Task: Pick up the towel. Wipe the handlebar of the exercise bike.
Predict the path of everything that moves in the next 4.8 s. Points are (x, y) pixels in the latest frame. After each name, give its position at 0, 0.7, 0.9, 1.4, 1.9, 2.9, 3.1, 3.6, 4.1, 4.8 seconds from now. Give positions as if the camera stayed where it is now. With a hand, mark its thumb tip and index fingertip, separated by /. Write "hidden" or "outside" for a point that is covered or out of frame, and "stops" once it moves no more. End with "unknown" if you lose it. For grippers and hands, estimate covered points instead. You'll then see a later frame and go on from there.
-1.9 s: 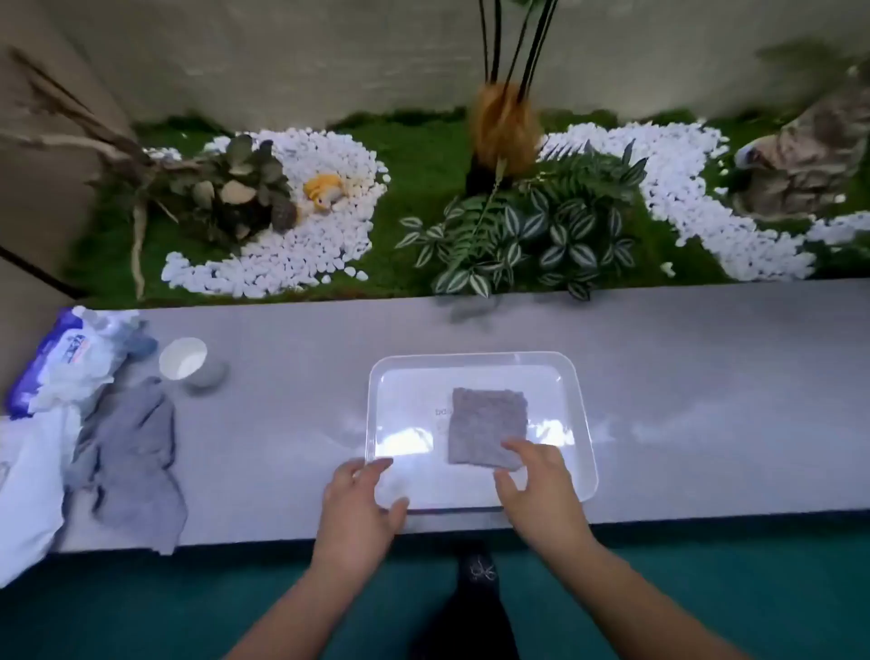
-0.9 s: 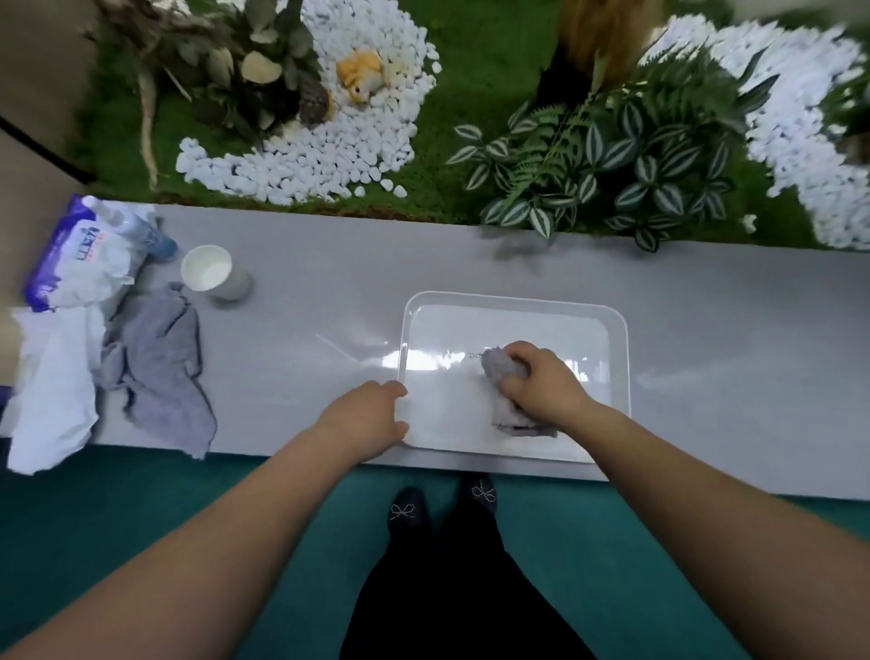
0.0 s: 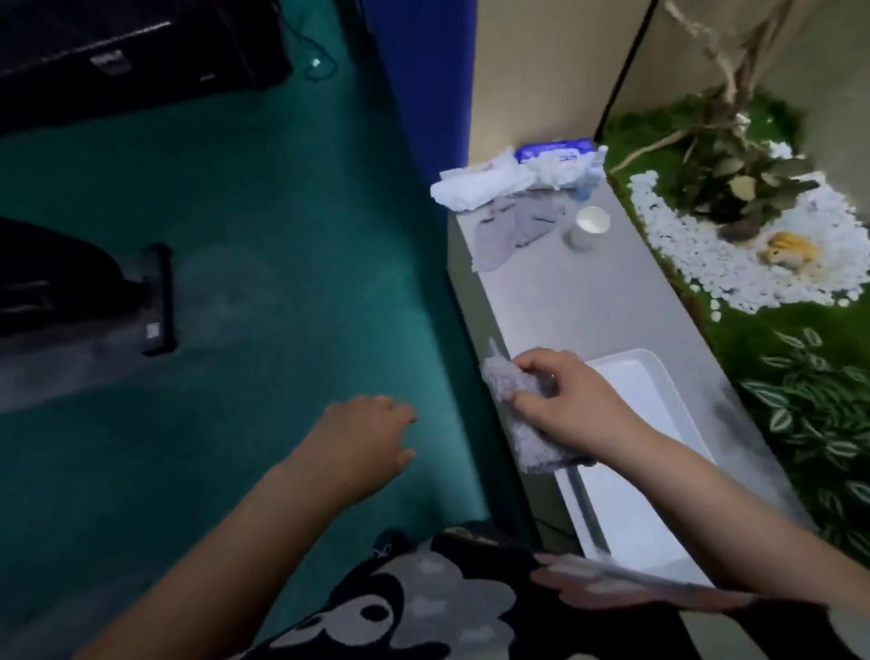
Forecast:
small folded grey towel: (527, 416) (75, 450) (30, 368) outside outside outside outside outside outside outside
left hand: (417, 442)/(416, 406) (3, 539)/(13, 504) outside outside outside outside outside outside outside outside
right hand: (502, 396)/(505, 375) (39, 445)/(51, 418) outside/(10, 345) outside outside outside outside outside outside outside

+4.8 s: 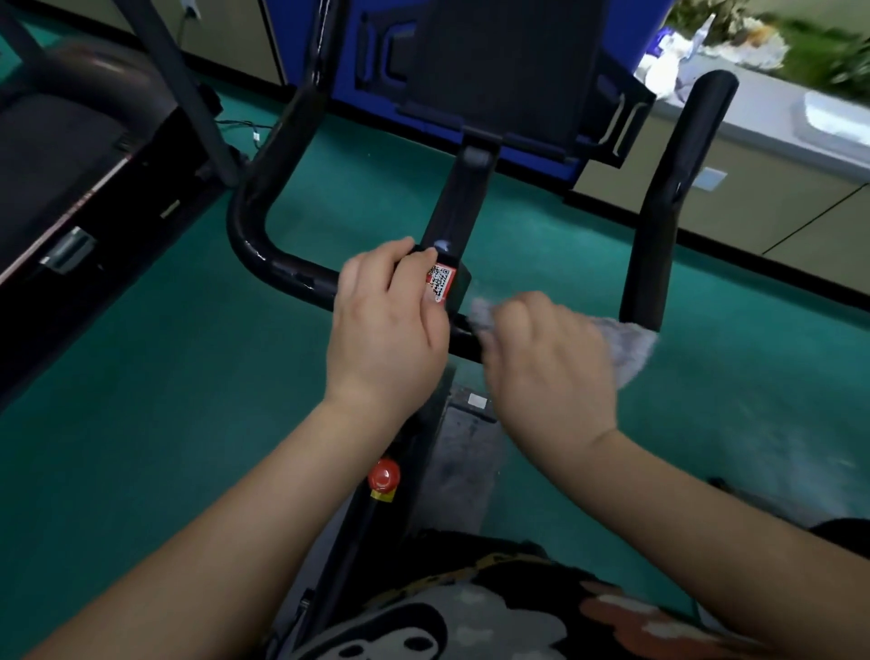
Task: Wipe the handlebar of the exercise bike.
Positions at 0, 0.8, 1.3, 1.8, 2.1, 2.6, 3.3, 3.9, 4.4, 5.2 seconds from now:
small folded grey towel: (585, 340) (607, 339) (642, 321) (644, 296) (658, 273) (645, 248) (691, 159) (695, 128) (684, 216) (692, 131)
left hand: (419, 287)/(420, 258) (452, 311)/(442, 272) (453, 313)/(442, 269) (451, 312)/(440, 269) (450, 312)/(439, 271) (453, 311)/(438, 271) (449, 310)/(432, 271) stops
right hand: (494, 324)/(509, 334) (520, 346)/(531, 334) (588, 330)/(576, 334) (618, 297)/(602, 319) (621, 277)/(613, 300) (625, 265)/(616, 276) (693, 148)/(681, 150) (683, 140)/(731, 107) (684, 199)/(682, 187) (682, 148)/(691, 128)

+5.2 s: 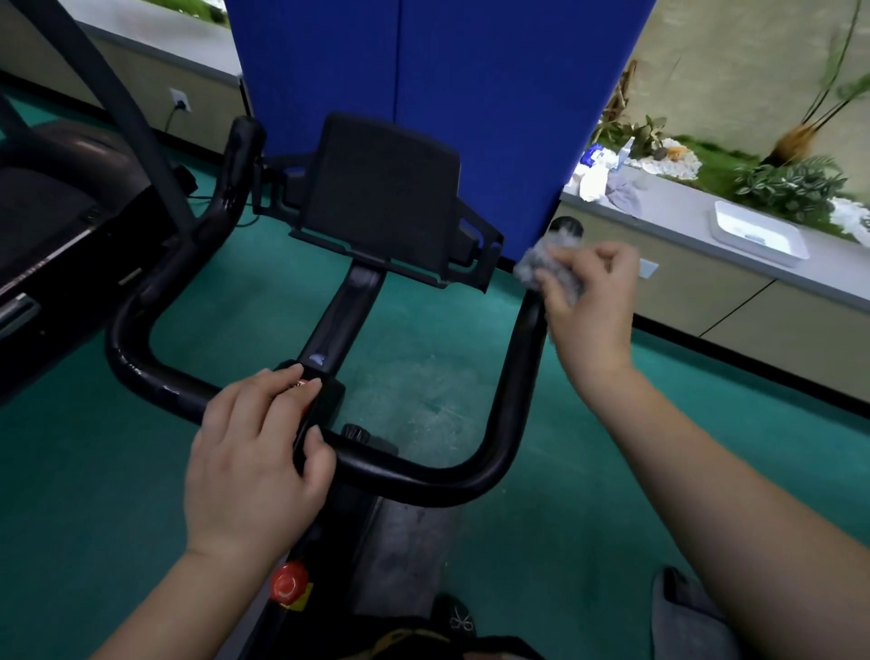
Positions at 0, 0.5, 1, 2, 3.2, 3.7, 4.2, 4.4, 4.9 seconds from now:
small folded grey towel: (549, 264) (561, 304) (561, 291) (501, 323) (349, 334) (295, 333) (327, 339) (343, 292) (338, 294)
left hand: (306, 425)/(303, 386) (306, 424)/(302, 387) (306, 422)/(303, 386) (309, 426)/(306, 387) (302, 432)/(284, 396) (307, 423)/(271, 395) stops
right hand: (542, 278)/(549, 261) (560, 296)/(554, 315) (554, 294)/(566, 278) (494, 322)/(506, 313) (337, 340)/(335, 316) (295, 351)/(282, 343) (344, 351)/(322, 326) (373, 305)/(343, 277) (363, 316)/(347, 297)

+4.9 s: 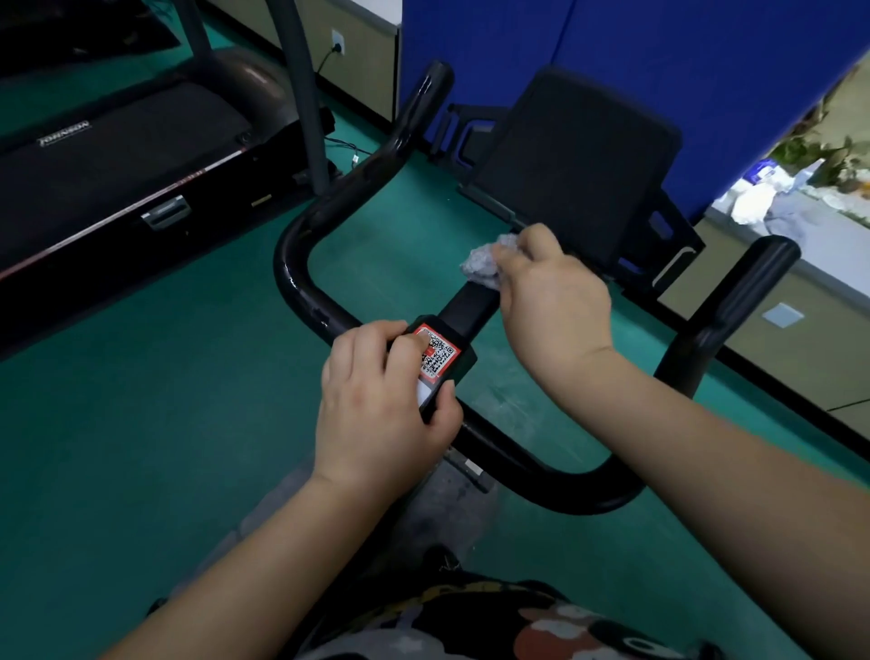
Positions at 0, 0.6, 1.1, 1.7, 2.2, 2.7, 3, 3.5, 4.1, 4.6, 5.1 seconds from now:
small folded grey towel: (489, 261) (473, 324) (497, 334) (288, 299) (355, 345) (361, 318) (350, 334) (356, 313) (302, 257) (294, 226) (297, 219)
left hand: (440, 380)/(409, 345) (439, 382)/(411, 347) (386, 354)/(387, 314) (296, 322)/(270, 253) (352, 367)/(362, 346) (369, 324)/(382, 317) (346, 364)/(368, 340) (368, 339)/(384, 329) (308, 266)/(324, 267) (288, 234)/(303, 231) (301, 233)/(304, 203)
right hand: (508, 291)/(497, 267) (477, 336)/(461, 315) (494, 340)/(490, 266) (409, 359)/(426, 319) (396, 355)/(431, 306) (396, 347)/(425, 309) (398, 339)/(428, 307) (395, 338)/(425, 311) (396, 348)/(434, 314) (369, 320)/(392, 346) (369, 323)/(388, 347)

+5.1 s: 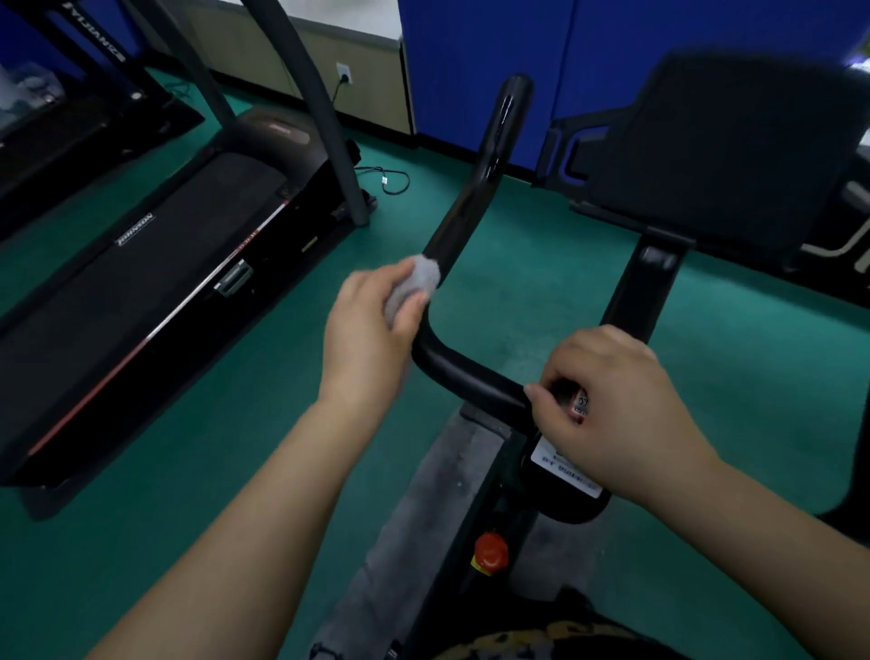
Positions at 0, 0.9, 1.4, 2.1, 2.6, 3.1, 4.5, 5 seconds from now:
small folded grey towel: (413, 283) (462, 212) (477, 189) (497, 141) (501, 131) (474, 144) (519, 81) (405, 288)
left hand: (421, 296)/(415, 264) (474, 228)/(456, 216) (484, 195)/(470, 185) (495, 152)/(489, 141) (506, 141)/(501, 135) (483, 132)/(476, 132) (524, 91)/(522, 76) (407, 286)/(410, 278)

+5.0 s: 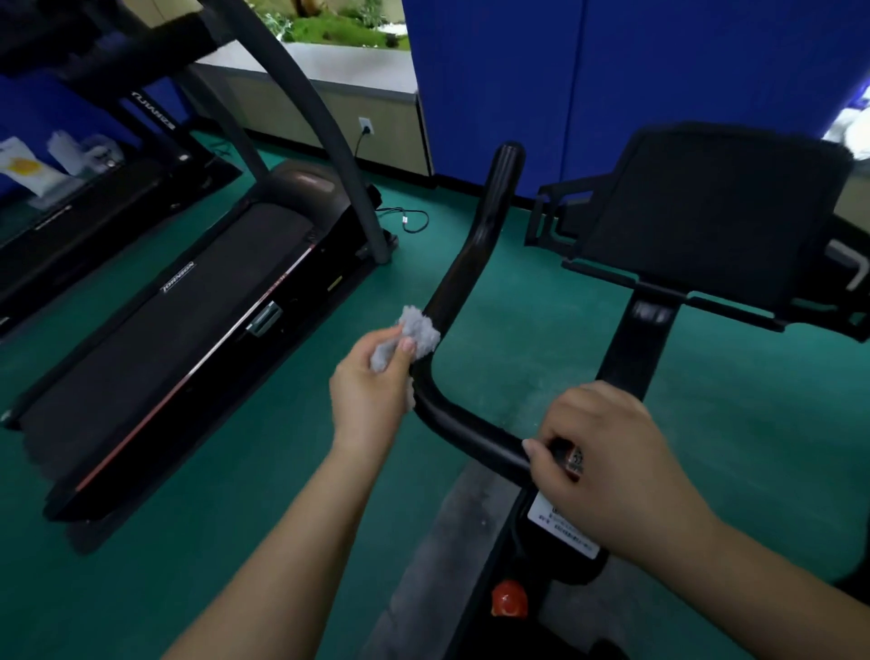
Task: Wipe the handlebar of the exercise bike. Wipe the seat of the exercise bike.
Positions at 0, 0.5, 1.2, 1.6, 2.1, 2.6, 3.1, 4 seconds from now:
small folded grey towel: (408, 343) (463, 385) (481, 412) (494, 450) outside outside outside outside
left hand: (410, 340)/(412, 333) (453, 388)/(459, 394) (492, 430)/(502, 422) (509, 486)/(524, 470) outside/(422, 621) outside outside outside
right hand: (529, 440)/(552, 460) (528, 442)/(550, 459) (558, 426)/(559, 447) (572, 426)/(554, 427) (595, 616)/(558, 555) outside outside outside

